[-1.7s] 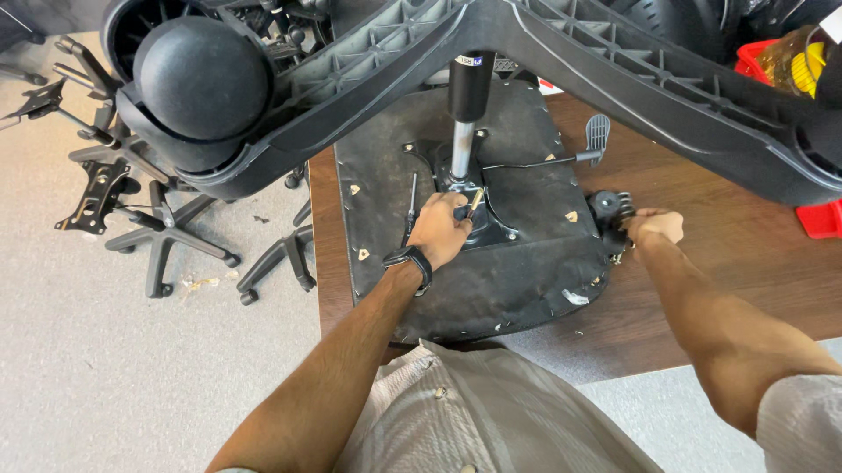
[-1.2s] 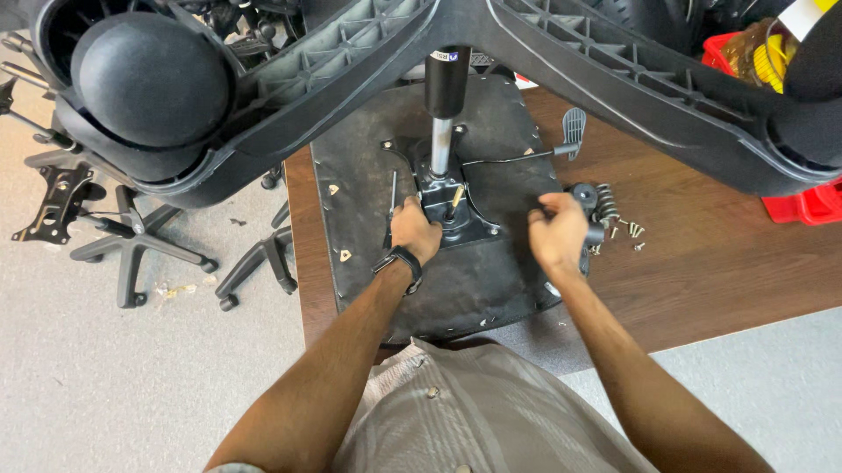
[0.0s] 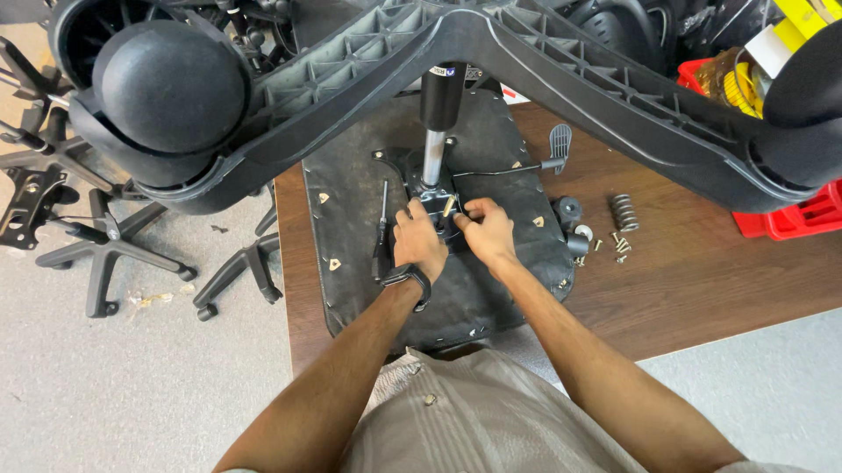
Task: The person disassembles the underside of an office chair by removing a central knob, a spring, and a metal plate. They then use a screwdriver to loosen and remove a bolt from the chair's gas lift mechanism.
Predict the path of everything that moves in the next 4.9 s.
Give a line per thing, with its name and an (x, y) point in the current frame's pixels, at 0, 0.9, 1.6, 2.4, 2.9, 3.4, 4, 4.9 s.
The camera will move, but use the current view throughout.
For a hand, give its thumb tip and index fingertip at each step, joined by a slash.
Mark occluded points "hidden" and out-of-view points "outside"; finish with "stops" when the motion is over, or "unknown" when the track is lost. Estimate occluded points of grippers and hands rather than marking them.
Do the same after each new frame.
black-handled screwdriver: (382, 239) (377, 226) (473, 236) (526, 198) (517, 200) stops
left hand: (435, 241)/(413, 203) (385, 240)/(370, 240) (431, 223)/(432, 245) (477, 258)/(477, 231) (473, 264)/(476, 238) stops
right hand: (459, 217)/(468, 208) (447, 261)/(446, 266) (477, 240)/(487, 230) (510, 192)/(528, 185) (505, 196)/(526, 187) (503, 198)/(524, 183) stops

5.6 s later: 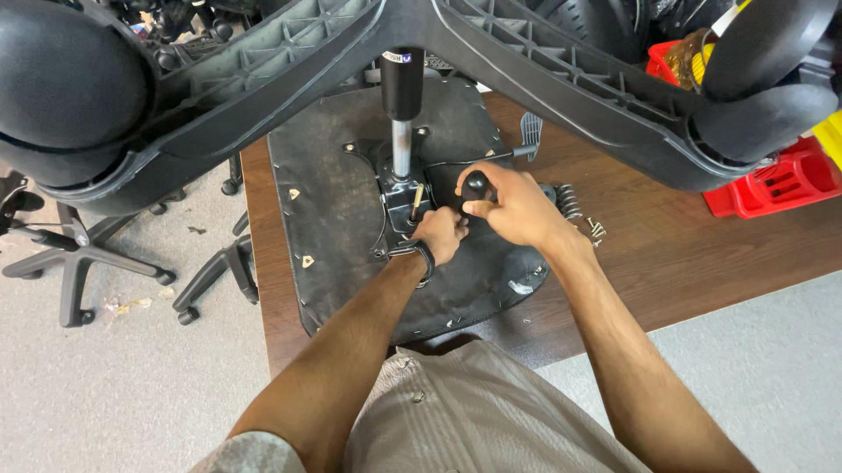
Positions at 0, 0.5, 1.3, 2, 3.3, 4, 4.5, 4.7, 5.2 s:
black-handled screwdriver: (471, 198) (471, 198) (463, 207) (474, 199) (470, 188) (460, 185) (468, 183) (467, 183) (471, 193)
black office chair: (401, 145) (401, 145) (401, 145) (401, 145) (407, 144) (401, 139) (388, 140) (383, 138) (402, 130)
left hand: (464, 230)/(459, 221) (464, 224)/(455, 223) (468, 227)/(459, 221) (468, 219)/(464, 224) (464, 220)/(451, 218) (458, 215)/(446, 216) (459, 214)/(450, 212) (456, 215)/(450, 214) (456, 221)/(449, 225)
right hand: (466, 207)/(464, 185) (462, 205)/(469, 181) (464, 219)/(451, 200) (466, 180)/(490, 194) (495, 94)/(483, 90) (508, 84)/(478, 103) (507, 74)/(485, 96) (503, 68)/(474, 95) (505, 68)/(475, 90)

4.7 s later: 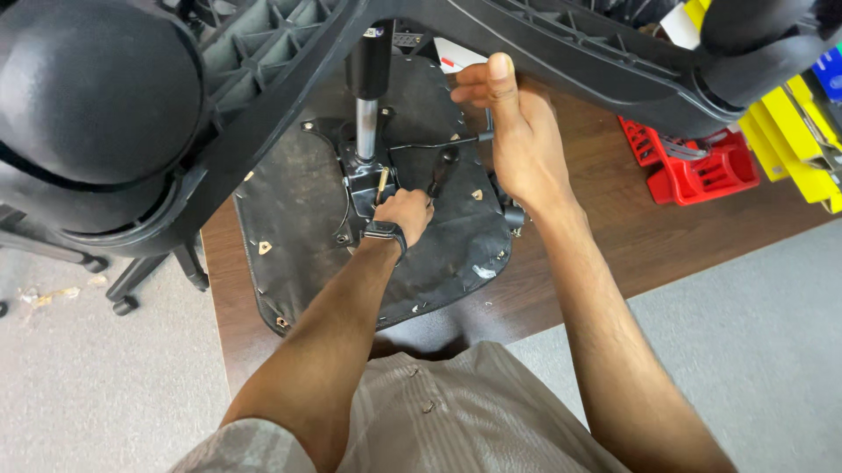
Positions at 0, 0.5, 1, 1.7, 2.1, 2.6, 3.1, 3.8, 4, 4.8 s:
black-handled screwdriver: (442, 173) (446, 183) (434, 181) (430, 168) (438, 184) (437, 179) (431, 178) (431, 180) (431, 176) (425, 184)
black office chair: (366, 127) (385, 120) (372, 126) stops
left hand: (431, 207)/(423, 205) (431, 213)/(423, 217) (428, 210)/(421, 214) (426, 214)/(416, 219) (427, 215)/(418, 212) (420, 222)/(418, 222) (420, 216)/(412, 217) (419, 222)/(411, 217) (420, 219)/(417, 213) (415, 216)/(408, 218)
right hand: (504, 58)/(463, 84) (505, 58)/(464, 78) (433, 149)/(459, 174) (441, 181)/(441, 167) (438, 186)/(454, 148) (423, 187)/(439, 165) (419, 186)/(432, 165) (420, 190)/(430, 168) (426, 183)/(434, 159) (408, 183)/(421, 177)

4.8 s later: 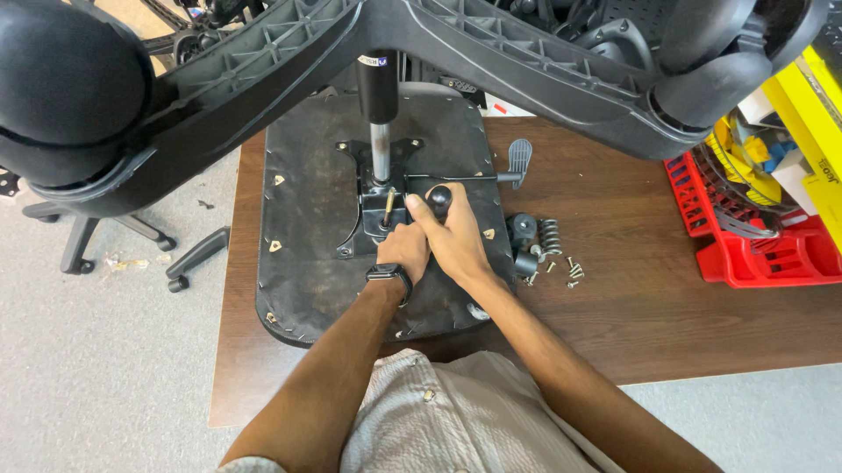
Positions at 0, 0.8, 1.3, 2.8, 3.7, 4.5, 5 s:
black-handled screwdriver: (438, 205) (449, 204) (449, 203) (453, 195) (437, 193) (442, 193) (449, 197)
left hand: (428, 235)/(422, 236) (435, 237)/(439, 232) (438, 236)/(437, 235) (443, 230)/(439, 227) (437, 232)/(430, 231) stops
right hand: (413, 202)/(430, 198) (425, 205)/(443, 194) (427, 204)/(437, 200) (431, 193)/(439, 187) (430, 203)/(436, 187) stops

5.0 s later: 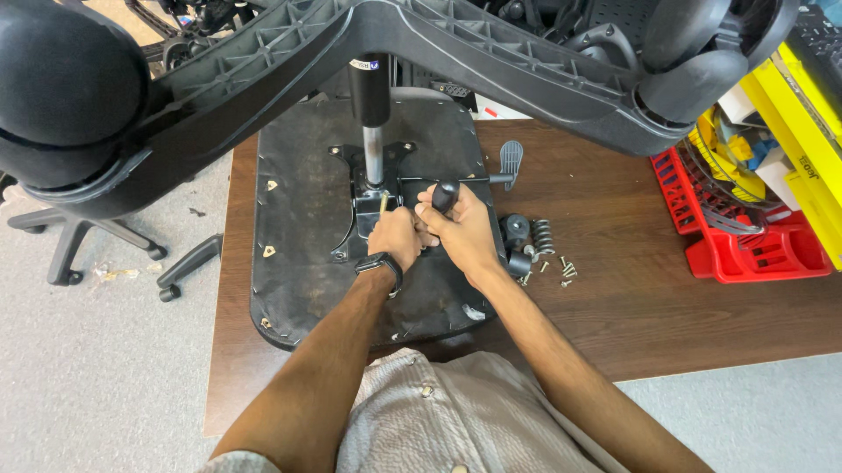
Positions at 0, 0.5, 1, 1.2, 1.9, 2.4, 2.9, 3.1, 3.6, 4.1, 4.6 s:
black-handled screwdriver: (442, 202) (435, 199) (430, 198) (442, 200) (452, 201) (455, 199) (455, 201) (454, 201) (457, 199) (459, 198) (466, 200)
left hand: (429, 239)/(422, 237) (427, 242)/(420, 238) (419, 237)/(420, 236) (430, 239)/(431, 233) (429, 233)/(437, 234) (433, 235)/(438, 232) (435, 238)/(441, 232) (428, 237)/(436, 236) stops
right hand: (421, 208)/(428, 193) (423, 209)/(429, 195) (417, 214)/(423, 194) (425, 205)/(431, 197) (431, 202)/(439, 190) (432, 196)/(439, 192) (433, 196)/(440, 192) (434, 199)/(439, 193) (436, 196)/(444, 193) (441, 193)/(446, 193) (442, 191)/(464, 189)

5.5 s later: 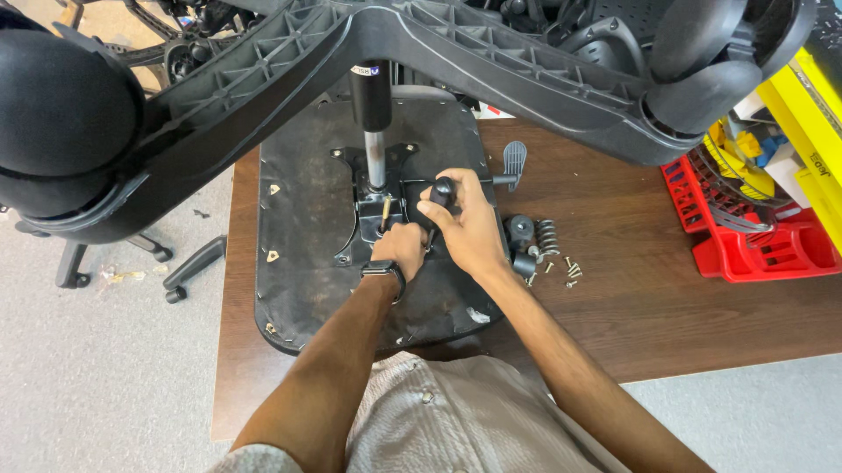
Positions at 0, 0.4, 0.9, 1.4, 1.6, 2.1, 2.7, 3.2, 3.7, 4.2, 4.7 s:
right hand: (423, 205)/(440, 181) (420, 198)/(436, 193) (427, 192)/(441, 189) (413, 197)/(428, 192) (419, 199)/(433, 183) (426, 197)/(437, 181) (435, 194)/(440, 185) (427, 191)/(436, 180) (429, 192)/(434, 178) (439, 191)/(443, 170) (438, 188)/(440, 176)

